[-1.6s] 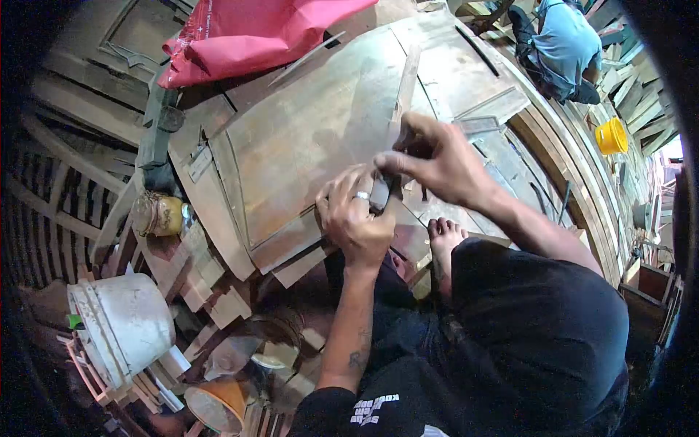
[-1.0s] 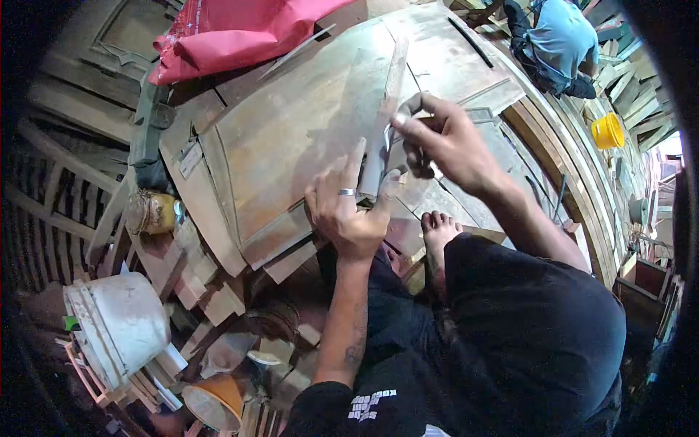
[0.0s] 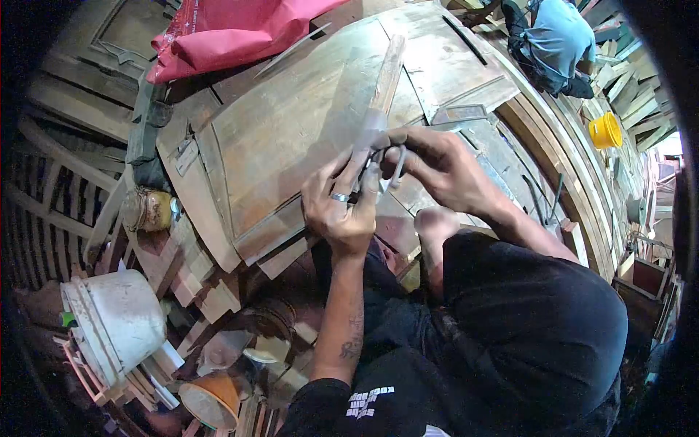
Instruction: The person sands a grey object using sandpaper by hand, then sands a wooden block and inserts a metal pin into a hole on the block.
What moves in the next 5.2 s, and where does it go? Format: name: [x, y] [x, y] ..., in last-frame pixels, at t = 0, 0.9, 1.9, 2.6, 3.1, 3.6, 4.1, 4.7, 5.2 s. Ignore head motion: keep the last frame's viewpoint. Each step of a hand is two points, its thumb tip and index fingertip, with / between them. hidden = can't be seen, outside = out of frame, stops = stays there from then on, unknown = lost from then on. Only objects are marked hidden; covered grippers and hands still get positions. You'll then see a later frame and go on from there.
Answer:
bent metal nail: [401, 160] [392, 130] [401, 106] [407, 95] [405, 123] [396, 93] [377, 95] [376, 105] [385, 132]
flat grey metal blade: [370, 138] [371, 145] [376, 165] [376, 165] [376, 167] [376, 165] [374, 164] [375, 165] [381, 168]
narrow wooden board with hole: [386, 87] [386, 87] [395, 91] [395, 95] [395, 96] [394, 96] [394, 89] [397, 82] [398, 94]
left hand: [368, 168]/[359, 147] [382, 171]/[359, 145] [380, 181]/[365, 147] [381, 178]/[363, 148] [383, 181]/[364, 150] [384, 178]/[363, 150] [384, 174]/[361, 146] [383, 176]/[365, 148] [383, 184]/[371, 154]
right hand: [392, 158]/[379, 147] [387, 144]/[388, 174] [400, 136]/[396, 124] [410, 142]/[402, 126] [407, 142]/[396, 123] [406, 142]/[384, 121] [399, 129]/[392, 108] [391, 132]/[377, 94] [402, 158]/[394, 132]

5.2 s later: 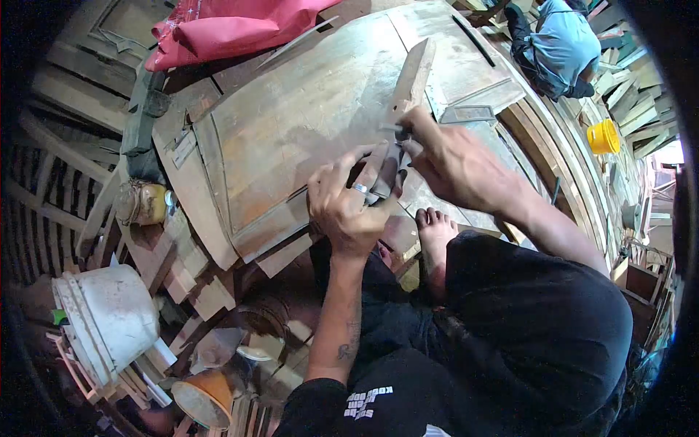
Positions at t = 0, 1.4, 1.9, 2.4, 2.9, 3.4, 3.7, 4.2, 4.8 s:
bent metal nail: [395, 129] [396, 118] [386, 162] [380, 177] [389, 136] [399, 115] [400, 115] [392, 143] [399, 119]
right hand: [412, 156]/[405, 129] [413, 137]/[409, 121] [408, 170]/[398, 152] [406, 180]/[387, 164] [412, 155]/[401, 139] [419, 136]/[409, 120] [418, 146]/[406, 121] [415, 161]/[401, 139] [415, 140]/[403, 118]

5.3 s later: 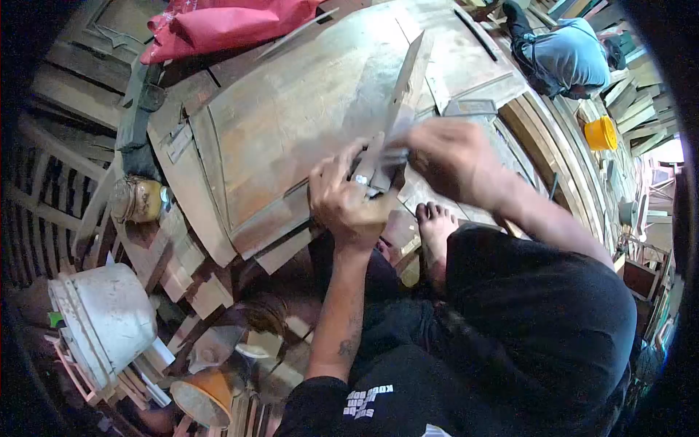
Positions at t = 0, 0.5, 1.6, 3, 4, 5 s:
bent metal nail: [392, 154] [386, 171] [392, 129] [405, 104] [400, 100] [413, 127]
flat grey metal blade: [384, 166] [389, 153] [385, 160] stops
right hand: [407, 158]/[398, 142] [405, 173]/[393, 158] [413, 153]/[409, 132] [425, 129]/[422, 111] [415, 118]/[420, 108] [417, 133]/[418, 118]

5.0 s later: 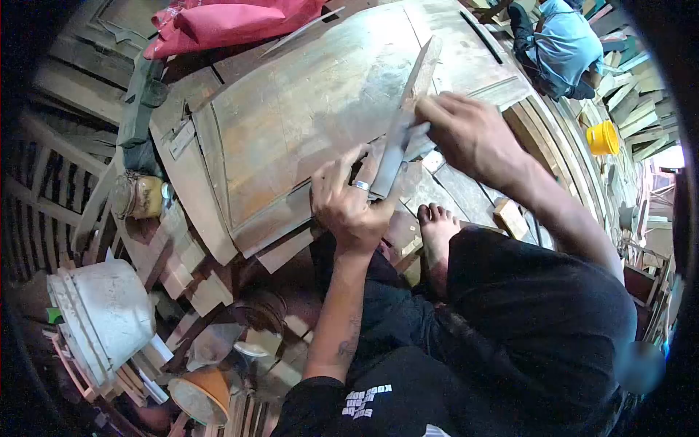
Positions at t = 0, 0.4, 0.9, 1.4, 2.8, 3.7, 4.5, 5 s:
bent metal nail: [418, 128] [414, 153] [412, 158] [418, 133] [392, 90] [400, 112] [396, 126] [402, 118]
flat grey metal blade: [390, 164] [390, 168] [389, 169] [390, 165] [368, 143] [365, 155] stops
narrow wooden board with hole: [416, 86] [418, 91] [417, 91] [416, 90] [368, 85] [381, 95] stops
left hand: [396, 174]/[377, 144] [396, 173]/[379, 144] [396, 170]/[381, 143] [397, 172]/[380, 141] [384, 174]/[348, 126] [369, 175]/[345, 138] [368, 173]/[348, 135] [372, 172]/[353, 133]
right hand: [422, 134]/[424, 119] [427, 139]/[416, 132] [424, 151]/[413, 138] [432, 129]/[417, 115] [405, 118]/[398, 108] [403, 168]/[386, 140] [408, 187]/[379, 165] [413, 165]/[386, 140]

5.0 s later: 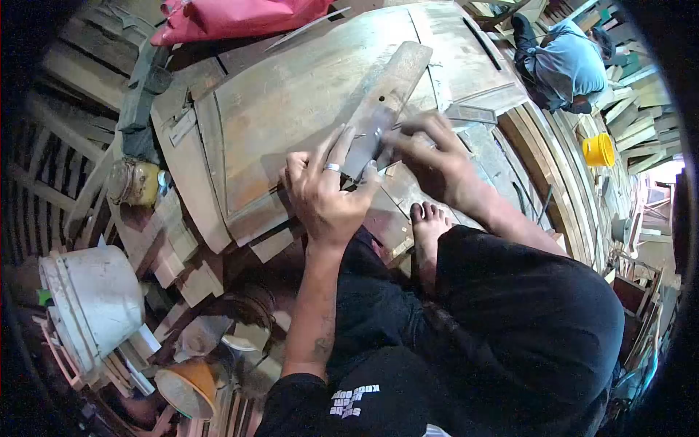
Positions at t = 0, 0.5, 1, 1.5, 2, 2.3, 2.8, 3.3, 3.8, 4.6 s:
bent metal nail: [400, 116] [419, 94] [409, 100] [398, 114] [396, 125] [392, 125] [402, 117] [417, 102] [420, 89] [413, 91]
right hand: [408, 162]/[383, 136] [414, 144]/[397, 116] [411, 149]/[391, 124] [409, 165]/[383, 141] [405, 174]/[379, 153] [402, 178]/[377, 161] [407, 170]/[379, 149] [414, 154]/[393, 126] [419, 145]/[397, 118] [411, 150]/[393, 122]

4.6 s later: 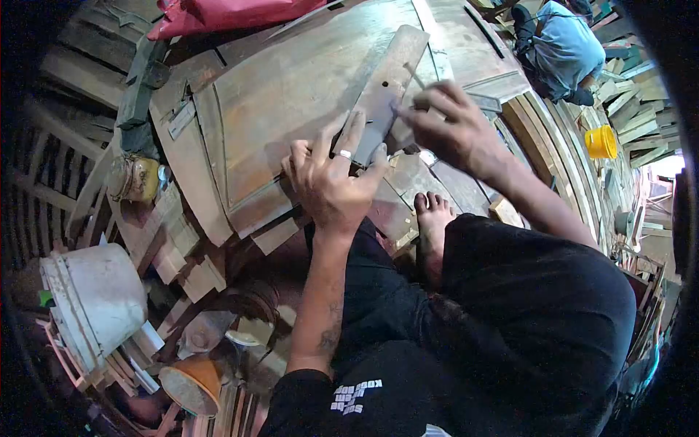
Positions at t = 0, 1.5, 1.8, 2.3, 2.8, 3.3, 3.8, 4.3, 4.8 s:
bent metal nail: [416, 78] [398, 77] [393, 85] [408, 63] [408, 64] [404, 62] [391, 93] [392, 81] [392, 80]
left hand: [374, 153]/[362, 116] [374, 151]/[360, 114] [373, 152]/[361, 116] [376, 155]/[361, 111] [374, 151]/[360, 110] [378, 153]/[363, 113] [380, 154]/[363, 113] [381, 153]/[363, 112] [375, 153]/[352, 103]
right hand: [415, 138]/[397, 109] [412, 134]/[395, 119] [407, 142]/[392, 127] [408, 116]/[402, 102] [411, 112]/[396, 95] [408, 114]/[391, 95] [405, 128]/[395, 111] [402, 144]/[386, 123] [403, 147]/[389, 124]

